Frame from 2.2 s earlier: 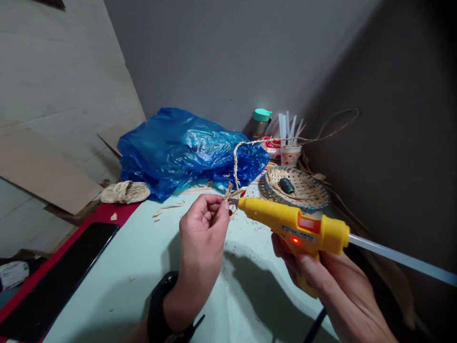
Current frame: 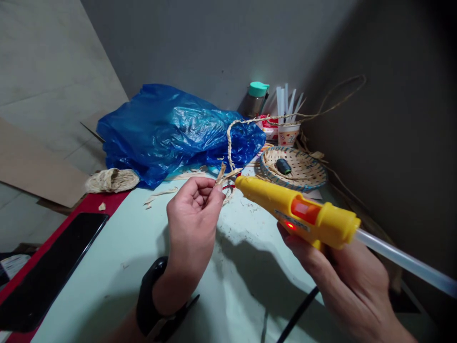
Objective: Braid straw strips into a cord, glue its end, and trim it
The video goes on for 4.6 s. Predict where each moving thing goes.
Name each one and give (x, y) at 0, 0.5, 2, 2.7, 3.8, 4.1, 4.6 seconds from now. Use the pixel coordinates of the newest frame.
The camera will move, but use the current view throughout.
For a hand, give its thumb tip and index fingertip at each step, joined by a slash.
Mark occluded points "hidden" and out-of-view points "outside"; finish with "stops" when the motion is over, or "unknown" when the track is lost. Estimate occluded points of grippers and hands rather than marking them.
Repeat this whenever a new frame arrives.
braided straw cord: (230, 149) (230, 149) (235, 148) (237, 138) (241, 145) stops
yellow hot glue gun: (296, 212) (301, 212) (297, 208) (299, 185) (280, 247) stops
left hand: (224, 183)/(221, 186) (226, 185)/(223, 190) (233, 188)/(229, 195) (233, 185)/(222, 192) (266, 224)/(264, 230) (264, 225)/(262, 230) (266, 229)/(267, 236)
right hand: (287, 242)/(279, 219) (295, 243)/(281, 233) (294, 238)/(281, 222) (311, 186)/(281, 203) (278, 226)/(265, 200) (278, 230)/(272, 211) (277, 225)/(276, 225)

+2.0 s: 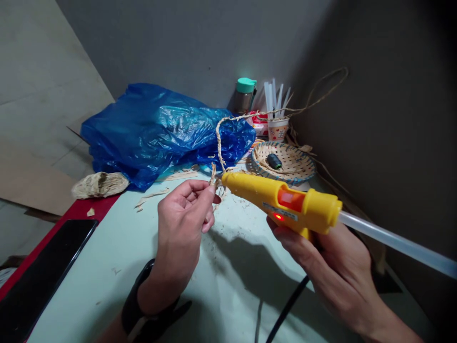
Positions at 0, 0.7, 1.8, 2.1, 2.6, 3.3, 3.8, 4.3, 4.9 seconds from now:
braided straw cord: (219, 145) (219, 134) (224, 142) (224, 142) (227, 143) (236, 141) stops
yellow hot glue gun: (282, 201) (285, 178) (271, 240) stops
left hand: (219, 185)/(216, 193) (218, 182)/(209, 189) (252, 219)/(251, 225) (251, 220)/(249, 225) (254, 224)/(255, 231) (255, 223)/(258, 226) (252, 223)/(255, 232) (259, 220)/(256, 217) (255, 219)/(250, 220)
right hand: (280, 231)/(266, 216) (295, 179)/(268, 197) (264, 221)/(253, 195) (265, 224)/(258, 205) (264, 219)/(264, 219) (269, 216)/(267, 220) (268, 215)/(266, 222) (268, 210)/(266, 216) (267, 221)/(265, 192)

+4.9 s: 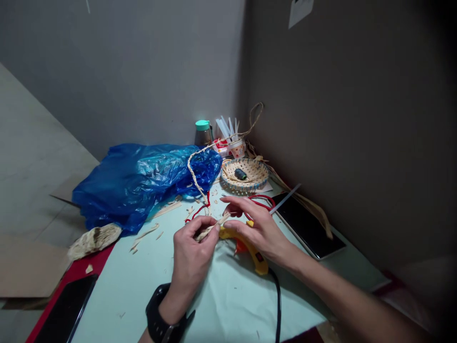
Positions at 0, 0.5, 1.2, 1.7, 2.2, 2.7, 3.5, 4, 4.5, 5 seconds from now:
yellow hot glue gun: (247, 241) (247, 241) (247, 241) (247, 237) (249, 226) (250, 228) (247, 233) stops
left hand: (220, 225)/(218, 227) (213, 222)/(212, 225) (219, 226)/(221, 228) (232, 235)/(235, 241) (236, 233)/(240, 237) (240, 231)/(246, 236) (226, 224)/(230, 226) (224, 222)/(229, 223) (221, 221)/(227, 224) (215, 213)/(219, 214)
right hand: (225, 223)/(221, 204) (235, 205)/(232, 205) (265, 212)/(263, 214) (260, 200)/(261, 202) (253, 188)/(253, 184) (255, 188)/(255, 186) (243, 189)/(236, 187) (231, 219)/(230, 224) (229, 220)/(228, 224) (236, 203)/(230, 189)

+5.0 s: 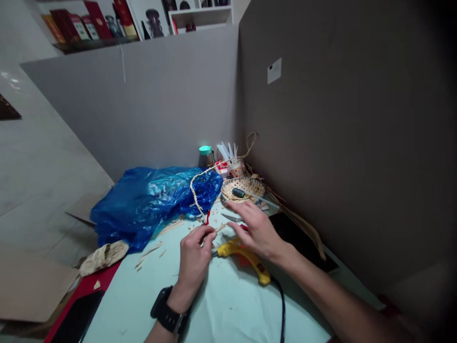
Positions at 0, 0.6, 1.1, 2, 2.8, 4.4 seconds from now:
left hand: (214, 232)/(218, 233) (215, 232)/(218, 228) (221, 237)/(215, 240) (191, 236)/(196, 243) (204, 256)/(205, 268) unknown
right hand: (231, 223)/(226, 210) (232, 218)/(243, 234) (230, 222)/(233, 224) (220, 303)/(212, 312) (214, 222)/(210, 221) (205, 218)/(205, 214)

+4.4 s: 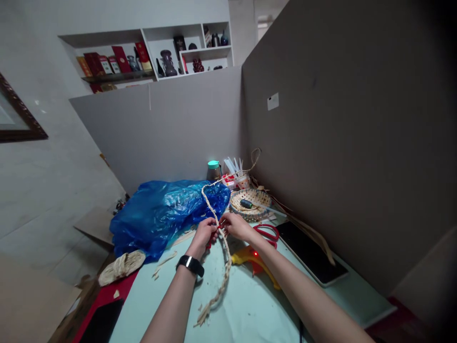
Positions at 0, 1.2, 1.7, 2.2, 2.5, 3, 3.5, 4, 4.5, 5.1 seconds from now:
braided straw cord: (208, 203) (211, 203) (204, 206) (204, 205) (207, 204) (214, 200) (217, 197) (215, 197) (213, 198) (210, 203)
red string: (216, 232) (218, 220) (216, 224) (215, 231) (215, 233) (217, 229) (219, 230) (219, 231) (223, 228) (218, 223)
right hand: (217, 228)/(217, 223) (214, 216)/(215, 214) (212, 229)/(212, 225) (217, 231)/(218, 226) (217, 231)/(218, 229) (214, 232)/(214, 231) (222, 225)/(221, 225) (223, 225)/(223, 223) (223, 227)/(224, 225) (219, 235)/(219, 233)

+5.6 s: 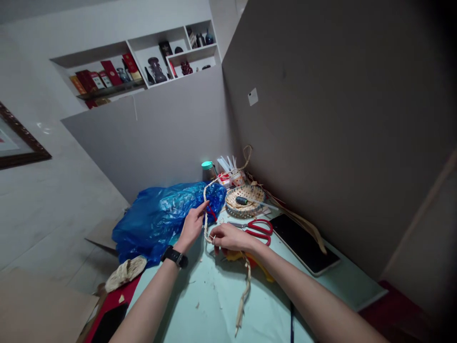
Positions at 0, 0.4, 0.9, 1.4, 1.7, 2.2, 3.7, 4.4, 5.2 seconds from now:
braided straw cord: (206, 217) (204, 215) (198, 216) (199, 225) (203, 221) (203, 219) (210, 222) (199, 230) (189, 219)
red string: (211, 212) (211, 212) (207, 214) (210, 219) (211, 216) (212, 215) (213, 212) (210, 209) (207, 233)
left hand: (210, 211)/(209, 203) (208, 210)/(208, 202) (202, 207)/(199, 202) (207, 214)/(206, 207) (211, 208)/(210, 200) (208, 208)/(208, 200) (216, 210)/(214, 204) (217, 247)/(206, 261) (186, 241)/(188, 245)
right hand: (207, 246)/(208, 247) (207, 247)/(208, 247) (205, 248)/(207, 248) (205, 250)/(206, 250) (205, 251)/(207, 251) (206, 246)/(206, 244) (207, 215)/(208, 211) (212, 216)/(212, 215) (252, 227)/(253, 227)

